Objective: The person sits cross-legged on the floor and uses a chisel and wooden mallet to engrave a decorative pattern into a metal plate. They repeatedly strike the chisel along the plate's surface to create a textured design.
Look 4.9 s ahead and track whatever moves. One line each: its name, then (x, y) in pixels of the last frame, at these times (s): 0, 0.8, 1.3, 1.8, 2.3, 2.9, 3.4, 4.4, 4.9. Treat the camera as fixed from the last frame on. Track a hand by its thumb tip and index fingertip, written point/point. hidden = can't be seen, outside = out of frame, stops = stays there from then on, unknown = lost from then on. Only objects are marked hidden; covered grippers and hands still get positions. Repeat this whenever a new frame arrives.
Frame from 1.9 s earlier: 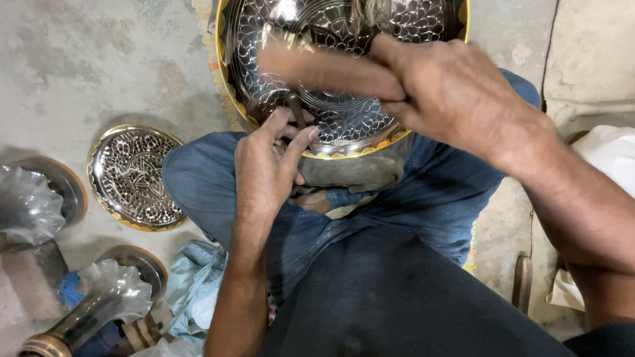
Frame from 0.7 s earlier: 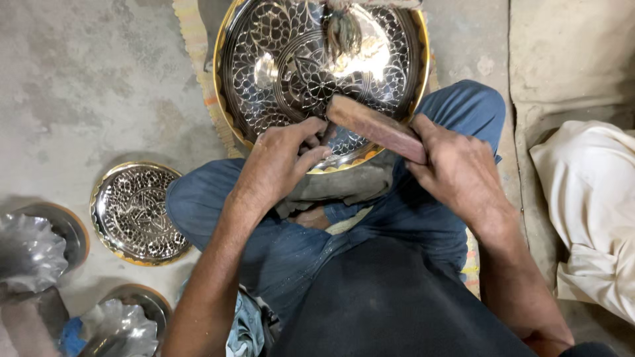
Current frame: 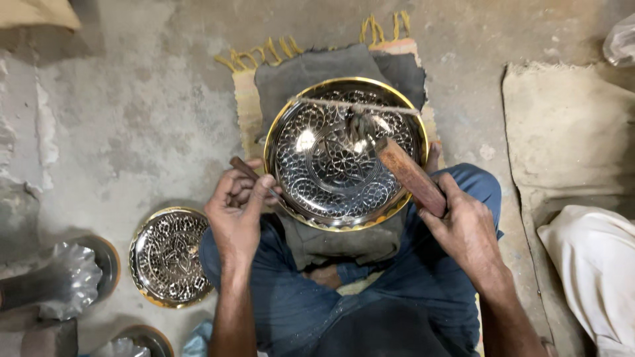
wooden mallet stick: (422, 186) (386, 192) (363, 172) (369, 168) (366, 162) (368, 161) (370, 166) (365, 160) (370, 164)
small metal chisel: (254, 176) (265, 144) (272, 149) (269, 157) (267, 164) (267, 163) (270, 161) (276, 153) (275, 155)
left hand: (266, 179)/(257, 163) (271, 149)/(256, 130) (278, 150)/(268, 136) (276, 161)/(274, 146) (278, 160)/(271, 145) (279, 158)/(275, 140) (284, 156)/(278, 137) (292, 155)/(285, 136) (298, 155)/(290, 134)
right hand: (421, 211)/(436, 190) (391, 214)/(389, 167) (376, 195)/(370, 144) (369, 176)/(367, 137) (374, 167)/(366, 134) (377, 170)/(375, 133) (377, 181)/(375, 135) (372, 186)/(374, 133) (375, 188)/(380, 131)

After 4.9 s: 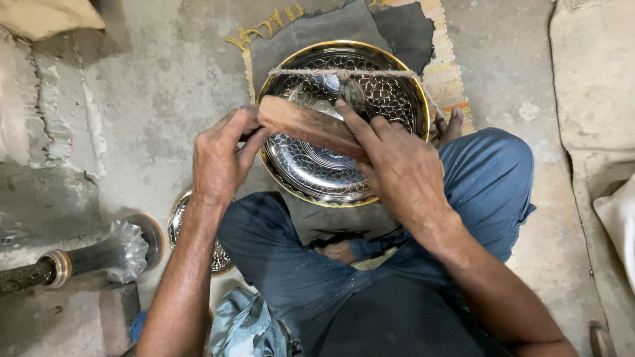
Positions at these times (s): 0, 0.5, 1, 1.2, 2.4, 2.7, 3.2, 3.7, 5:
wooden mallet stick: (345, 137) (349, 131) (349, 139) (350, 140) (357, 134) (348, 144) (357, 145) (352, 126) (334, 135)
small metal chisel: (249, 134) (269, 117) (273, 118) (272, 116) (275, 113) (275, 115) (279, 117) (264, 123) (245, 151)
left hand: (273, 132)/(262, 111) (276, 132)/(266, 109) (279, 130)/(275, 107) (279, 128)/(272, 107) (274, 134)/(273, 111) (275, 138)/(277, 110) (278, 141)/(279, 116) (268, 139)/(262, 117) (261, 144)/(246, 129)
right hand: (358, 162)/(347, 99) (354, 164)/(353, 101) (360, 168)/(362, 113) (359, 168)/(363, 114) (354, 172)/(357, 128) (355, 172)/(360, 130) (354, 174)/(366, 144) (355, 163)/(358, 116) (349, 153)/(333, 111)

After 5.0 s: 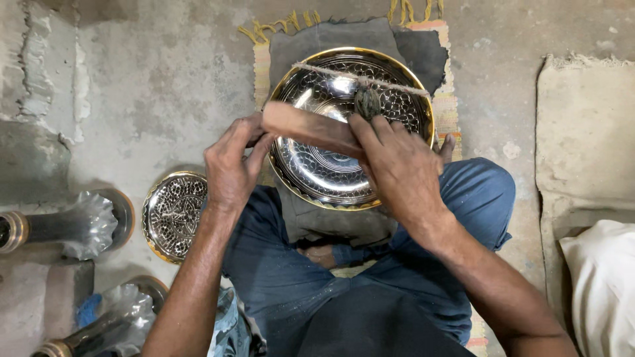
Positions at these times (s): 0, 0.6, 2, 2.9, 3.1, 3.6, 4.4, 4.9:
wooden mallet stick: (349, 139) (345, 141) (351, 143) (354, 148) (355, 151) (366, 149) (350, 149) (340, 144)
small metal chisel: (258, 139) (258, 138) (284, 123) (287, 124) (289, 123) (292, 124) (279, 131) (253, 158)
left hand: (274, 135)/(264, 117) (279, 135)/(272, 120) (291, 136)/(282, 117) (293, 138)/(288, 119) (293, 138)/(291, 117) (292, 141)/(292, 121) (284, 144)/(280, 126) (270, 150)/(258, 140)
right hand: (359, 158)/(354, 115) (357, 163)/(352, 116) (359, 171)/(365, 128) (359, 177)/(367, 135) (361, 176)/(369, 136) (363, 183)/(371, 148) (360, 180)/(365, 133) (354, 159)/(342, 117)

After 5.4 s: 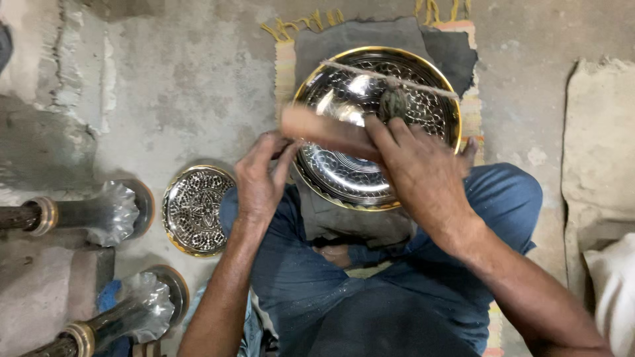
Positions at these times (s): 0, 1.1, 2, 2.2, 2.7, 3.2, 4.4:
wooden mallet stick: (367, 143) (374, 145) (369, 138) (370, 138) (372, 129) (377, 144) (370, 151)
small metal chisel: (281, 152) (281, 151) (296, 133) (297, 131) (305, 128) (311, 129) (312, 135)
left hand: (297, 147)/(286, 134) (299, 145)/(291, 131) (304, 144)/(296, 130) (306, 144)/(300, 127) (311, 142)/(305, 123) (318, 143)/(312, 128) (316, 150)/(313, 129)
right hand: (387, 156)/(371, 118) (381, 157)/(372, 121) (377, 164)/(375, 120) (375, 162)/(378, 118) (380, 165)/(380, 123) (387, 172)/(389, 135) (379, 175)/(387, 140)

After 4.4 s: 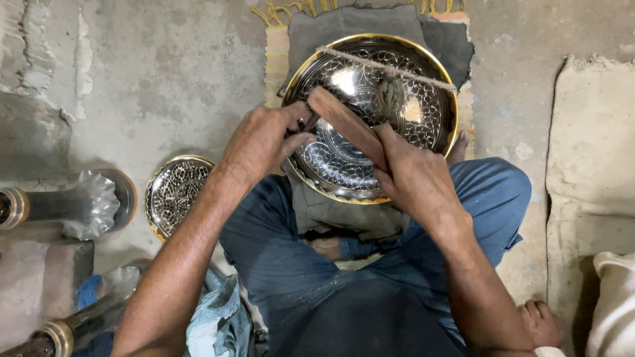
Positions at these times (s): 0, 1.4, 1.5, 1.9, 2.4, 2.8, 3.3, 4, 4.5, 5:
wooden mallet stick: (367, 142) (401, 295) (400, 292) (404, 299) (547, 203) (541, 156) (568, 139) (599, 135) (581, 127) (569, 124)
small metal chisel: (308, 124) (245, 183) (253, 171) (364, 136) (442, 103) (446, 108) (439, 110) (433, 111) (436, 112) (429, 121)
left hand: (312, 140)/(308, 118) (252, 183)/(249, 176) (265, 175)/(261, 167) (376, 148)/(373, 133) (447, 117)/(445, 97) (449, 125)/(452, 105) (444, 124)/(445, 109) (444, 130)/(448, 110) (447, 126)/(448, 107) (444, 128)/(440, 118)
right hand: (375, 167)/(385, 131) (417, 302)/(414, 277) (407, 305)/(413, 285) (409, 323)/(413, 293) (517, 225)/(544, 202) (530, 174)/(551, 132) (557, 146)/(573, 117) (582, 135)/(592, 118) (568, 132)/(580, 105) (554, 126)/(565, 96)

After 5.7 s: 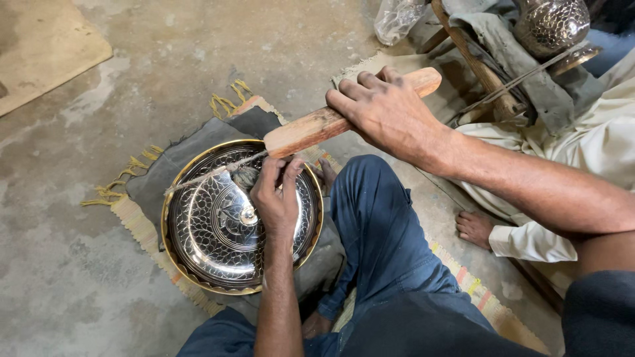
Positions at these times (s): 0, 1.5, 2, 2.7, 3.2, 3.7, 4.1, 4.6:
wooden mallet stick: (353, 112) (354, 104) (333, 110) (334, 102) (317, 109) (321, 101) (318, 106) (299, 122)
small metal chisel: (284, 164) (286, 168) (283, 160) (282, 168) (280, 169) (282, 171) (283, 175) (282, 177)
left hand: (297, 162)/(292, 163) (299, 165)/(291, 160) (296, 164)/(288, 160) (292, 165)/(281, 156) (291, 167)/(283, 162) (291, 168)/(284, 165) (290, 170)/(278, 164) (293, 173)/(287, 171)
right hand: (350, 116)/(339, 96) (344, 111)/(331, 97) (331, 111)/(320, 96) (326, 112)/(310, 98) (319, 118)/(301, 102) (308, 120)/(290, 105) (304, 127)/(285, 110) (291, 128)/(286, 112)

